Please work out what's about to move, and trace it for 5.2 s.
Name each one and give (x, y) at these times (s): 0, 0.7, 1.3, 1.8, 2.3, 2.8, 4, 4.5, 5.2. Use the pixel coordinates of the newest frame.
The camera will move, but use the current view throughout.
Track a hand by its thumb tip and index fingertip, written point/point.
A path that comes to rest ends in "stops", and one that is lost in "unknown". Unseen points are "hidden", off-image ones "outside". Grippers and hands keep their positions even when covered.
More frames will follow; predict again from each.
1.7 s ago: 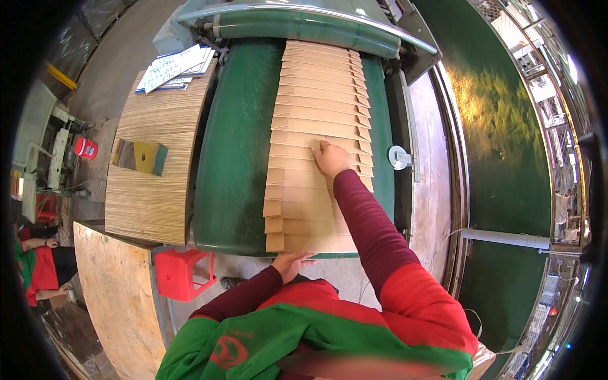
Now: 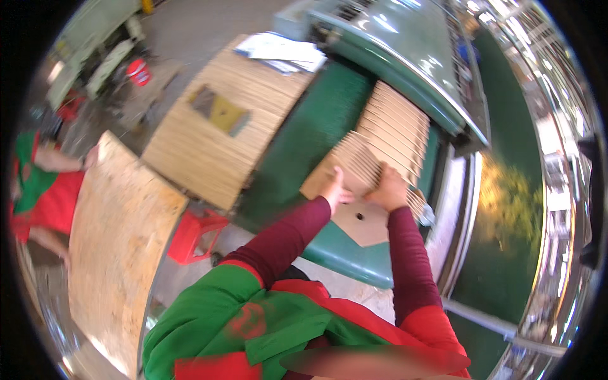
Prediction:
stack of folded cardboard lids: (361, 188) (141, 172) (103, 200) (94, 213) stops
stack of folded cardboard lids: (394, 123) (394, 123) (394, 123) (394, 123) (394, 123) (387, 159) (377, 162) (376, 172) (380, 179)
left hand: (338, 167)/(344, 177) (135, 284)/(135, 283) (143, 288)/(134, 292) (143, 293)/(133, 297) (179, 233)/(180, 227) (333, 236)/(337, 226) (358, 211)/(359, 208) (345, 235)/(346, 223) (364, 208)/(370, 205)
right hand: (368, 194)/(384, 168) (164, 188)/(143, 151) (129, 235)/(112, 227) (118, 265)/(107, 256) (278, 237)/(283, 230) (370, 192)/(380, 184) (376, 208)/(380, 194) (355, 226)/(365, 201) (373, 180)/(380, 185)

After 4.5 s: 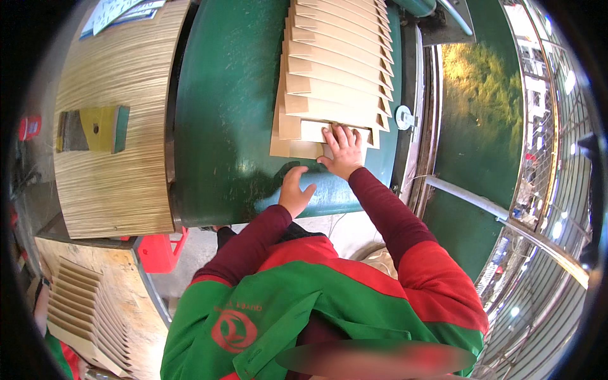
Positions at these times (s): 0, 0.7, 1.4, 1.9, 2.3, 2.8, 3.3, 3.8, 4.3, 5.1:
stack of folded cardboard lids: (331, 90) (403, 113) (394, 88) (350, 126) (300, 224) (352, 98) (303, 192) (160, 332) (50, 317) (60, 297)
left hand: (314, 181)/(310, 165) (329, 145)/(334, 136) (340, 148)/(343, 136) (302, 193)/(303, 175) (258, 248)/(263, 226) (313, 68)/(314, 69) (280, 114)/(279, 111) (160, 317)/(157, 317) (162, 329)/(158, 330) (162, 330)/(158, 331)
right hand: (321, 159)/(326, 128) (330, 104)/(341, 104) (336, 46)/(344, 45) (310, 82)/(335, 55) (275, 141)/(308, 97) (333, 56)/(348, 50) (335, 118)/(345, 73) (230, 289)/(196, 248) outside/(90, 367) (96, 348)/(89, 332)

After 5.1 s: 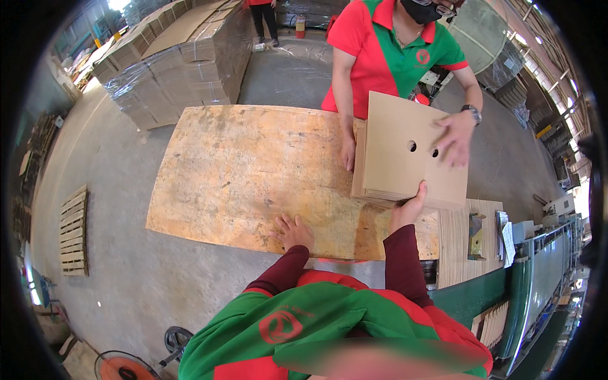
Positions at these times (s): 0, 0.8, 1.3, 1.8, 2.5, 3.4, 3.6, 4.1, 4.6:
stack of folded cardboard lids: (416, 149) (435, 41) (435, 41) (435, 41) hidden hidden hidden hidden hidden
stack of folded cardboard lids: (491, 323) (491, 323) (491, 323) (491, 323) (472, 330) (462, 331) (461, 330) (458, 334) (451, 331)
left hand: (305, 228)/(295, 217) (297, 222)/(285, 211) (370, 237)/(363, 218) (430, 279)/(443, 254) (427, 281)/(441, 254) (424, 283)/(441, 257) (425, 285)/(441, 257) (425, 288)/(440, 259) (415, 327)/(416, 326)
right hand: (425, 183)/(417, 177) (421, 233)/(413, 234) (418, 330)/(413, 332) (463, 334)/(467, 337) (475, 327)/(473, 332) (491, 322)/(492, 325) (491, 322)/(496, 323) (490, 321)/(493, 325) (479, 325)/(482, 332)

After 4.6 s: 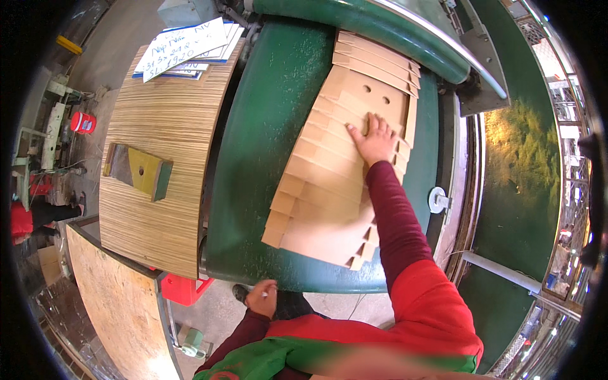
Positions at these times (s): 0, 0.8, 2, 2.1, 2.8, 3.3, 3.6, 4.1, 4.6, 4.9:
stack of folded cardboard lids: (340, 166) (285, 282) (304, 258) (270, 296) (116, 335) (83, 353) (97, 338) (99, 336) (104, 318) (102, 318)
left hand: (269, 284)/(268, 280) (262, 317)/(273, 304) (267, 242)/(285, 240) (222, 260)/(237, 255) (118, 341)/(116, 329) (118, 353)/(116, 342) (140, 360)/(141, 351) (128, 351)/(127, 339) (127, 340)/(125, 326) (123, 340)/(121, 326)
right hand: (350, 127)/(374, 114) (301, 224)/(332, 206) (333, 260)/(356, 220) (306, 295)/(327, 249) (148, 332)/(126, 311) (98, 335)/(81, 338) (125, 331)/(117, 333) (131, 354)/(117, 349) (111, 276)/(119, 278) (109, 287)/(118, 288)

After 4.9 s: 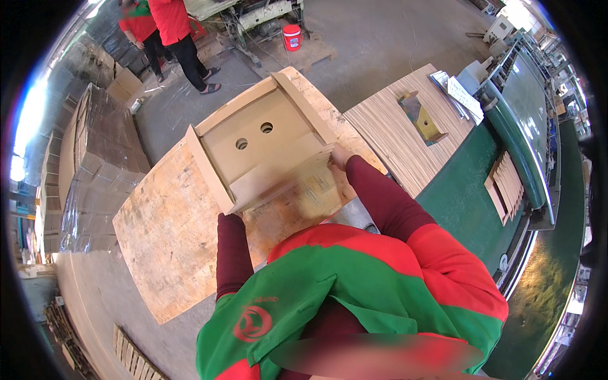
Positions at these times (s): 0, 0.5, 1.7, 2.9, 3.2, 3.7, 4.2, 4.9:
stack of folded cardboard lids: (504, 186) (504, 186) (504, 186) (498, 193) (495, 193) (489, 199) (484, 200) (459, 229)
left hand: (206, 189)/(221, 178) (222, 227)/(226, 225) (410, 186)/(389, 158) (399, 195)/(386, 163) (399, 198)/(385, 165) (400, 202)/(386, 168) (406, 200)/(390, 167) (405, 249)/(406, 255)
right hand: (320, 137)/(314, 147) (368, 173)/(363, 177) (482, 212)/(491, 210) (504, 180)/(505, 183) (505, 178)/(505, 181) (505, 176)/(510, 178) (500, 181)/(507, 187) (475, 215)/(482, 222)

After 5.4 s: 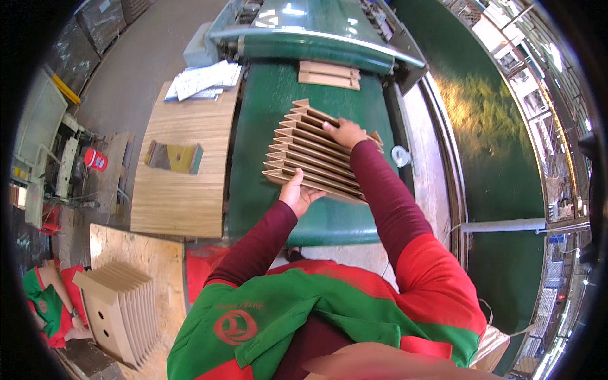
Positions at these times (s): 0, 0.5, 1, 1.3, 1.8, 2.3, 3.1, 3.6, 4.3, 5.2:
stack of folded cardboard lids: (321, 154) (324, 152) (318, 163) (326, 188) (164, 220) (92, 314) (112, 314) (91, 291) stops
left hand: (300, 168)/(311, 168) (304, 131)/(312, 150) (294, 159)/(299, 169) (229, 259)/(236, 258) (188, 349)/(186, 347) (184, 341)/(176, 343) (184, 343)/(176, 345) (182, 346)/(174, 347) (176, 262)/(158, 259) (190, 245)/(158, 236)
right hand: (325, 127)/(341, 124) (326, 127)/(344, 130) (339, 161)/(344, 137) (347, 175)/(354, 162) (206, 247)/(194, 231) (108, 323)/(106, 315) (124, 320)/(127, 309) (132, 305)/(145, 279) (326, 250)/(330, 252) (329, 216)/(362, 205)

